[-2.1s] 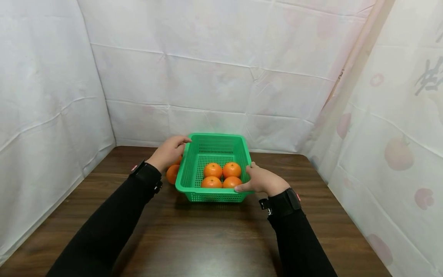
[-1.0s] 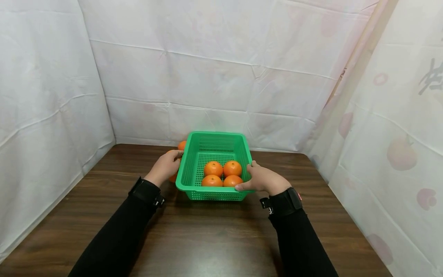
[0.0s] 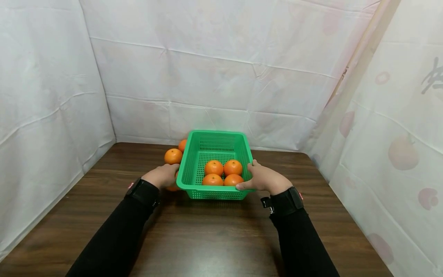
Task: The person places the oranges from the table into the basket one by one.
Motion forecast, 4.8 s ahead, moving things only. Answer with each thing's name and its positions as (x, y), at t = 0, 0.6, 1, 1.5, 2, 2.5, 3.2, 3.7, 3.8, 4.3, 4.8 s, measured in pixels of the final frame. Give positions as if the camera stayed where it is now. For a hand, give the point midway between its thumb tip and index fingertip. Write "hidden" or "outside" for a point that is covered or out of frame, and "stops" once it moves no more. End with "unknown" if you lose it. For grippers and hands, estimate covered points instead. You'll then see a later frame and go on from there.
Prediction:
orange: (172, 185) hidden hidden hidden (176, 173) (174, 167) (173, 159) (184, 146) (187, 144) (195, 145) (200, 146)
left hand: (182, 181) (180, 184) (180, 186) (179, 186) (178, 176) (177, 171) (174, 156) (186, 141) (189, 140) (197, 143) (204, 146)

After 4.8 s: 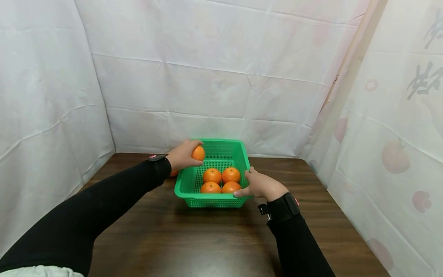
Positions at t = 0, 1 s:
orange: (198, 154) (204, 143)
left hand: (202, 154) (207, 146)

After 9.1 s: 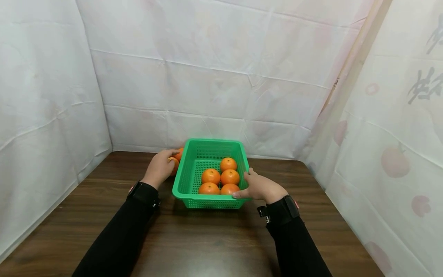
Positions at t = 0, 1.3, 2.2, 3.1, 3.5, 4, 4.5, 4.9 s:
left hand: (174, 156) (179, 168) (175, 172) (178, 172) (179, 177) unknown

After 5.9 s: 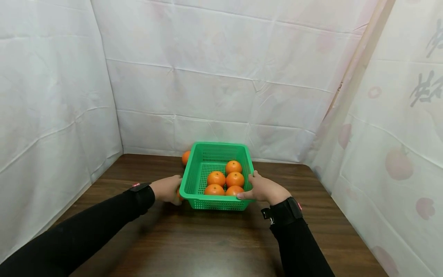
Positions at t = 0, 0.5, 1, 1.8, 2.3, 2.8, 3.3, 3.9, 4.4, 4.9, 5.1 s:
orange: (179, 193) (178, 188) (175, 177) (176, 166) (177, 159) (187, 153) (194, 151) (201, 151) (206, 152) (208, 151) (210, 156)
left hand: (183, 199) (181, 195) (174, 184) (177, 171) (180, 162) (190, 155) (198, 153) (205, 152) (209, 155) (211, 151) (213, 154)

